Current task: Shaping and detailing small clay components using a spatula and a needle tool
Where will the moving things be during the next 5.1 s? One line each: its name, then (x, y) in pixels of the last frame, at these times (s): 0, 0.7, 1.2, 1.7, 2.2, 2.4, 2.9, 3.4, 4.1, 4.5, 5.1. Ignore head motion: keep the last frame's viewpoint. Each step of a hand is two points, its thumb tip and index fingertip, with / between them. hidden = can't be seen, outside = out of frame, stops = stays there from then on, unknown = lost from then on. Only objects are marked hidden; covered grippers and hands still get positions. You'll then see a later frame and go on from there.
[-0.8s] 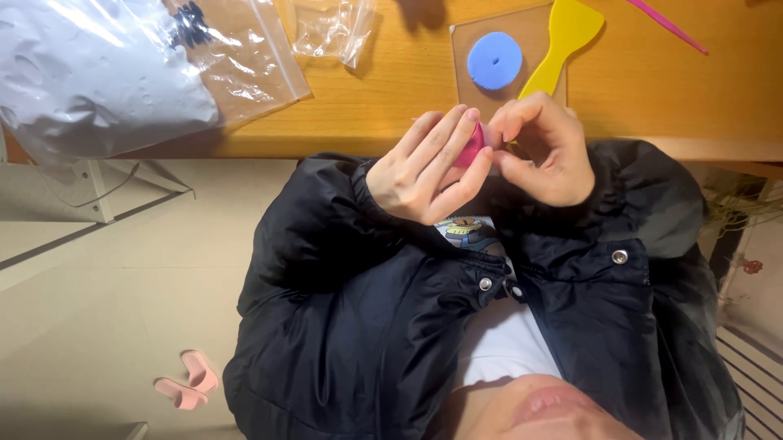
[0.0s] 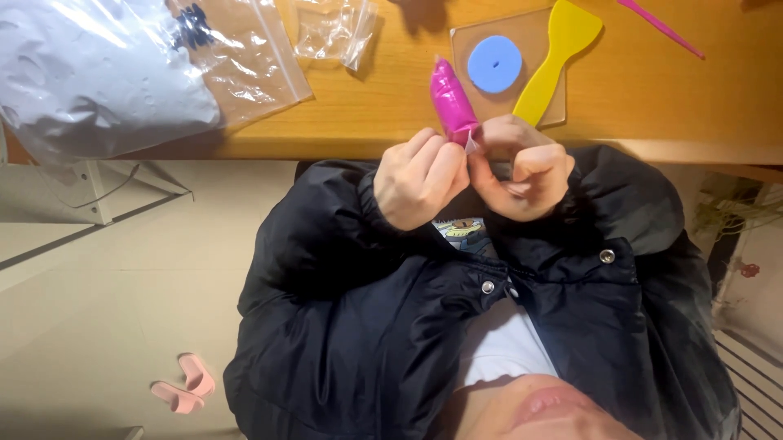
small plastic bag of pink clay: (453, 104) (443, 125) (450, 104) (464, 108) (462, 109) (474, 106) (455, 103) (462, 165) stops
left hand: (462, 151)/(452, 160) (468, 160)/(458, 156) (468, 167)/(450, 153) (471, 164)/(457, 155) (469, 167)/(457, 161) (468, 161)/(453, 161) (449, 154)/(443, 171) (473, 153)/(481, 121) (462, 156)/(473, 129) (446, 149)/(471, 122) (483, 176)/(478, 124)
right hand: (465, 151)/(515, 175) (476, 152)/(517, 195) (469, 179)/(474, 155) (473, 169)/(499, 163) (475, 165)/(493, 170) (473, 166)/(485, 170) (483, 150)/(499, 166) (486, 172)/(502, 183) (505, 150)/(522, 170) (503, 148)/(518, 171) (500, 156)/(505, 151)

